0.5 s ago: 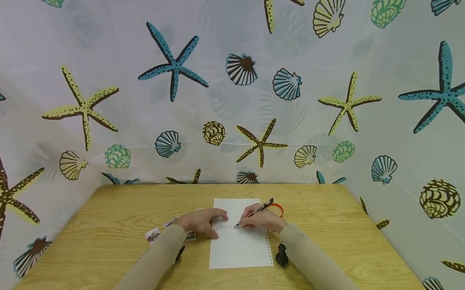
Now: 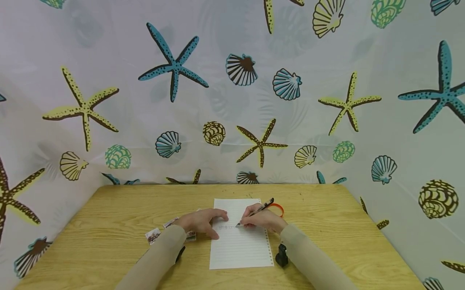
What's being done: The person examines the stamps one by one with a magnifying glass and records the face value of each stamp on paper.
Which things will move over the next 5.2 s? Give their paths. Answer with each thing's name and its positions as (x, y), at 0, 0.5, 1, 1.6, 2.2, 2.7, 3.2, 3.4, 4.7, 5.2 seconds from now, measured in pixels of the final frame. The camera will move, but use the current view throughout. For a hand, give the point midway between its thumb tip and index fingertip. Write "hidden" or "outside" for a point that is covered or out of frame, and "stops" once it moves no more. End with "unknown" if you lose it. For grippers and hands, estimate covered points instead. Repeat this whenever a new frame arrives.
black pen: (256, 212) (256, 212) (256, 211) (259, 209) (261, 209) (268, 213) (271, 215) (274, 217) (297, 229) (299, 231)
left hand: (214, 220) (214, 220) (213, 220) (214, 220) (213, 220) (214, 218) (214, 213) (212, 210) (202, 203) (195, 204)
right hand: (229, 214) (230, 215) (230, 214) (231, 209) (231, 210) (240, 201) (245, 198) (248, 198) (271, 209) (274, 212)

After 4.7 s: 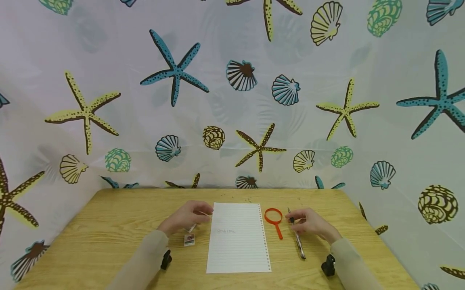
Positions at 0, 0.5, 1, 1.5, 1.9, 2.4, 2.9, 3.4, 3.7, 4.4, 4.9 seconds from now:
left hand: (201, 207) (194, 207) (184, 207) (174, 208) (168, 210) (163, 219) stops
right hand: (270, 213) (273, 217) (272, 218) (271, 215) (271, 213) (266, 214) (262, 219) (259, 221) stops

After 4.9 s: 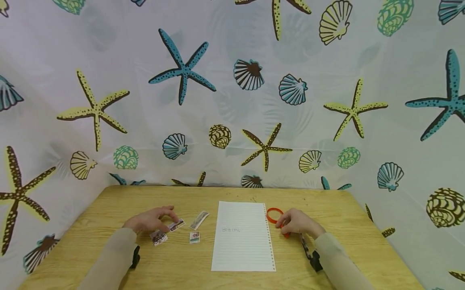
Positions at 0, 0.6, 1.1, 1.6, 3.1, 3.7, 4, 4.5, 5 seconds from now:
orange magnifying glass: (276, 217) (276, 217) (274, 213) (257, 214) (221, 217) (209, 220) (205, 221) (195, 223) (185, 228)
right hand: (263, 221) (263, 221) (261, 217) (245, 218) (216, 220) (206, 223) (202, 224) (195, 225) (189, 228)

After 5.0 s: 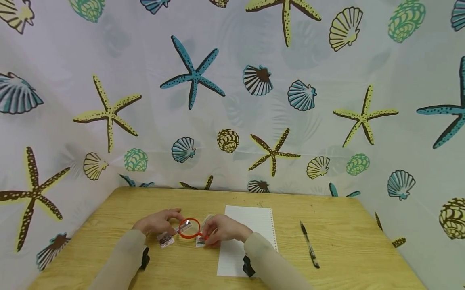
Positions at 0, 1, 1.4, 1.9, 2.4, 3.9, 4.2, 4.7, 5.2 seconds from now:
orange magnifying glass: (193, 230) (185, 231) (185, 231) (189, 229) (196, 226) (231, 217) (239, 216) (256, 213) (271, 215)
left hand: (173, 220) (173, 218) (174, 220) (174, 219) (175, 219) (187, 202) (191, 202) (202, 205) (217, 213)
right hand: (196, 231) (190, 230) (192, 230) (192, 231) (195, 230) (222, 222) (227, 221) (242, 218) (253, 218)

